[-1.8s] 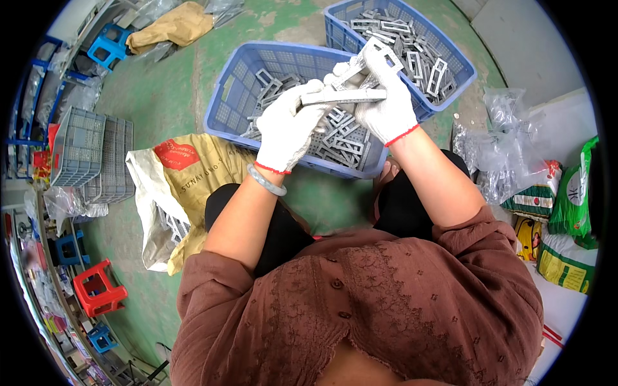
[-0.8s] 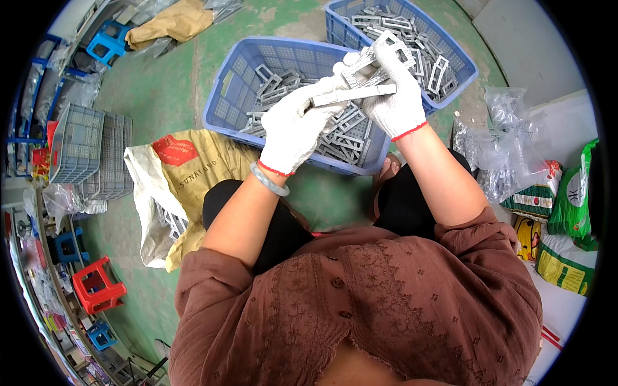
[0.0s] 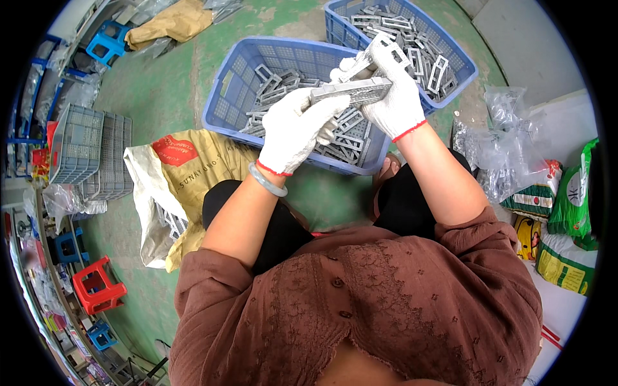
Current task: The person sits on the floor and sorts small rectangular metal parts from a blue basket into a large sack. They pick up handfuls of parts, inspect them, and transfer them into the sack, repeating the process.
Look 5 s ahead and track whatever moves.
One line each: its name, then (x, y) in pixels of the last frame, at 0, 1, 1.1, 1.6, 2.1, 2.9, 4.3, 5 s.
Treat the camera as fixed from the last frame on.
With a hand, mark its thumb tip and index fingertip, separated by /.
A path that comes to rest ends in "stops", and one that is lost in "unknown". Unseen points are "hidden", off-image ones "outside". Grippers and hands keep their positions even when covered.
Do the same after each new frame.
rectangular metal frame part: (351, 92) (356, 96) (356, 97) (349, 94) (348, 99) (367, 148) (367, 166) (367, 166)
rectangular metal frame part: (358, 68) (367, 65) (368, 65) (367, 67) (368, 74) (477, 87) (389, 76) (344, 111)
rectangular metal frame part: (389, 54) (399, 50) (401, 49) (404, 50) (395, 61) (501, 90) (407, 84) (361, 105)
left hand: (340, 102)/(338, 97) (337, 107)/(338, 92) (334, 108)/(336, 89) (325, 97)/(329, 77) (322, 93)/(330, 69) (352, 143)/(356, 143) (392, 116)/(368, 79) (329, 75)/(373, 102)
right hand: (379, 49)/(360, 55) (391, 43)/(371, 49) (393, 43)/(373, 48) (388, 45)/(376, 50) (381, 56)/(370, 62) (500, 75)/(493, 76) (386, 111)/(379, 73) (361, 129)/(359, 122)

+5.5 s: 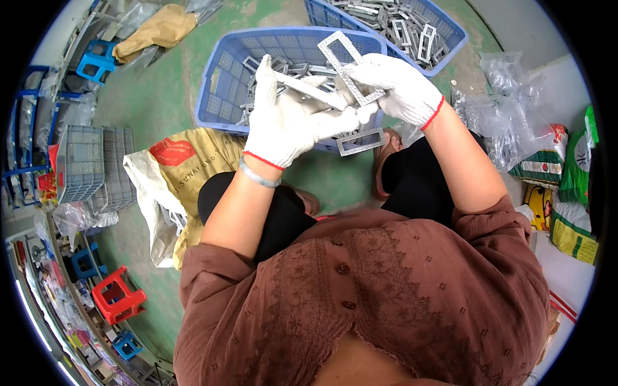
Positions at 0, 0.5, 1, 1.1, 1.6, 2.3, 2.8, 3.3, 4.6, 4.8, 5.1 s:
rectangular metal frame part: (309, 91) (295, 99) (294, 90) (292, 90) (283, 87) (280, 86) (277, 82) (286, 83) (284, 81) stops
rectangular metal frame part: (351, 69) (351, 73) (349, 72) (350, 74) (348, 75) (347, 77) (348, 77) (348, 77) (345, 82) (344, 83) (336, 84)
left hand: (264, 61)/(329, 74) (300, 80)/(318, 80) (302, 81)/(321, 76) (301, 81)/(319, 75) (317, 90)/(312, 72) (286, 73)/(301, 65) (275, 72)/(305, 63) (294, 81)/(311, 61) (274, 67)/(308, 77) (275, 68)/(307, 76) (274, 70)/(293, 68)
right hand: (356, 69)/(347, 75) (352, 77)/(348, 81) (350, 77)/(345, 81) (349, 76)/(345, 80) (348, 79)/(344, 84) (346, 78)/(343, 85) (347, 76)/(343, 86) (349, 77)/(344, 84) (346, 84)/(339, 88) (345, 85)/(338, 89) (350, 80)/(334, 85)

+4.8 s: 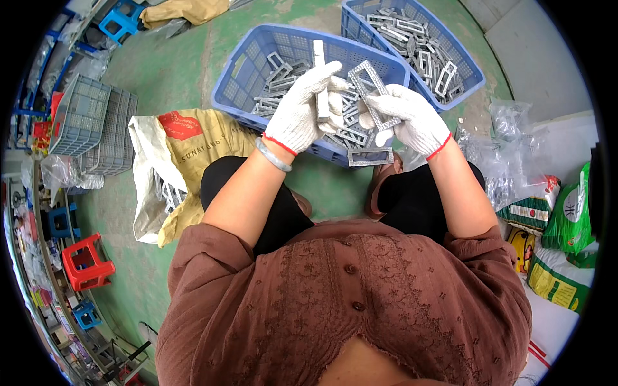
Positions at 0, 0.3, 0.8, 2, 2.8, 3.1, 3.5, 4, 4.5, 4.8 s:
rectangular metal frame part: (371, 156) (371, 156) (371, 156) (371, 156) (371, 156) (371, 156) (371, 156) (371, 156) (365, 156) (373, 121)
rectangular metal frame part: (321, 81) (316, 81) (315, 86) (310, 89) (309, 88) (333, 96) (325, 94) (313, 92) (337, 107) (329, 101)
rectangular metal frame part: (375, 96) (369, 95) (362, 90) (357, 92) (364, 82) (306, 42) (146, 194) hidden hidden hidden
left hand: (316, 66)/(343, 82) (315, 68)/(331, 70) (312, 69)/(335, 81) (304, 67)/(345, 72) (302, 74)/(333, 72) (312, 67)/(327, 64) (332, 81)/(346, 68) (319, 70)/(319, 81) (337, 90)/(346, 95) (330, 85)/(339, 87)
right hand: (375, 98)/(367, 101) (383, 95)/(365, 96) (371, 119)/(354, 96) (365, 129)/(356, 94) (391, 88)/(371, 71) (332, 38)/(315, 21) (150, 172)/(148, 161) (328, 59)/(328, 46) (386, 165)/(379, 146) (385, 134)/(390, 115)

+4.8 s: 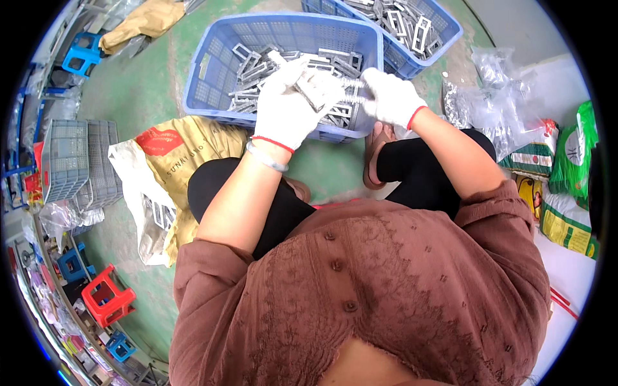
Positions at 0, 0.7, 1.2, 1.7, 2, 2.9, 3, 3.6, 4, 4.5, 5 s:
rectangular metal frame part: (351, 92) (328, 61) (323, 54) (317, 60) (316, 57) (375, 46) (358, 85) (332, 82) (284, 57) stops
rectangular metal frame part: (297, 81) (308, 70) (300, 61) (295, 64) (299, 65) (309, 74) (327, 83) (319, 86) (276, 66) (280, 67) (281, 67)
left hand: (295, 64)/(305, 64) (305, 52)/(327, 43) (304, 44)/(327, 39) (300, 45)/(330, 43) (307, 52)/(312, 39) (320, 66)/(339, 52) (342, 73)/(358, 57) (329, 70)/(343, 62) (276, 48)/(285, 36) (287, 47)/(299, 41) (291, 49)/(301, 40)
right hand: (367, 102)/(368, 82) (335, 68)/(316, 40) (347, 79)/(328, 46) (344, 79)/(325, 42) (347, 76)/(333, 38) (395, 39)/(367, 15) (373, 56)/(343, 48) (337, 39)/(329, 15) (325, 92)/(327, 73) (320, 90)/(325, 68) (321, 88)/(322, 62)

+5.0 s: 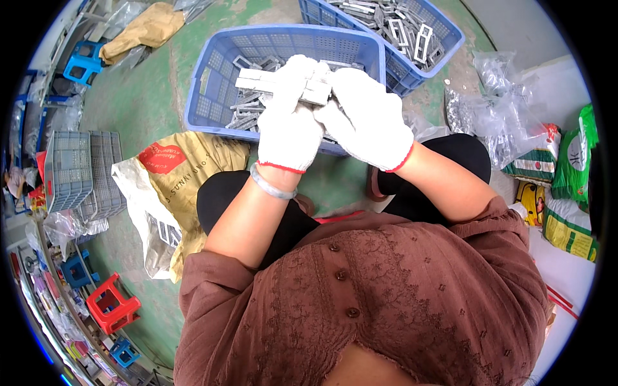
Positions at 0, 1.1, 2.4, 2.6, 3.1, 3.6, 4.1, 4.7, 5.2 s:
rectangular metal frame part: (288, 81) (309, 88) (305, 87) (302, 86) (300, 84) (300, 85) (296, 80) (299, 76) (313, 63)
rectangular metal frame part: (282, 91) (303, 97) (294, 97) (290, 96) (288, 93) (289, 91) (288, 88) (292, 84) (304, 75)
left hand: (292, 71)/(302, 60) (294, 68)/(316, 58) (283, 76)/(325, 68) (286, 73)/(326, 66) (287, 75)/(323, 65) (292, 76)/(320, 65) (297, 73)/(306, 61) (296, 67)/(309, 58) (279, 59)/(310, 59)
right hand: (323, 112)/(324, 85) (329, 108)/(330, 87) (329, 125)/(322, 102) (326, 124)/(325, 100) (324, 121)/(322, 96) (324, 122)/(322, 93) (320, 123)/(323, 86) (322, 110)/(327, 85) (330, 107)/(335, 78)

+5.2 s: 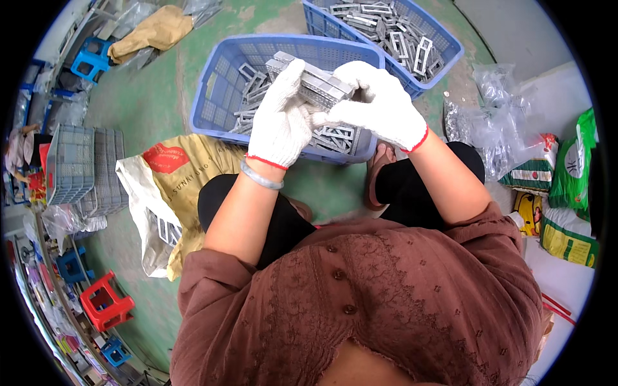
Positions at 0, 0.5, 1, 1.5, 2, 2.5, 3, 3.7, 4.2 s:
rectangular metal frame part: (315, 72) (313, 78) (314, 78) (310, 76) (309, 80) (302, 81) (299, 84) (304, 83) (306, 81)
rectangular metal frame part: (306, 83) (300, 92) (297, 92) (294, 92) (295, 92) (290, 91) (290, 93) (293, 91) (294, 90)
left hand: (284, 67)/(312, 69) (276, 67)/(304, 68) (280, 68)/(307, 68) (278, 72)/(307, 70) (284, 74)/(300, 69) (273, 72)/(302, 67) (277, 74)/(299, 63) stops
right hand: (330, 114)/(335, 87) (335, 120)/(331, 89) (341, 118)/(333, 96) (340, 121)/(326, 83) (338, 118)/(324, 82) (334, 119)/(323, 79) (333, 122)/(325, 80) stops

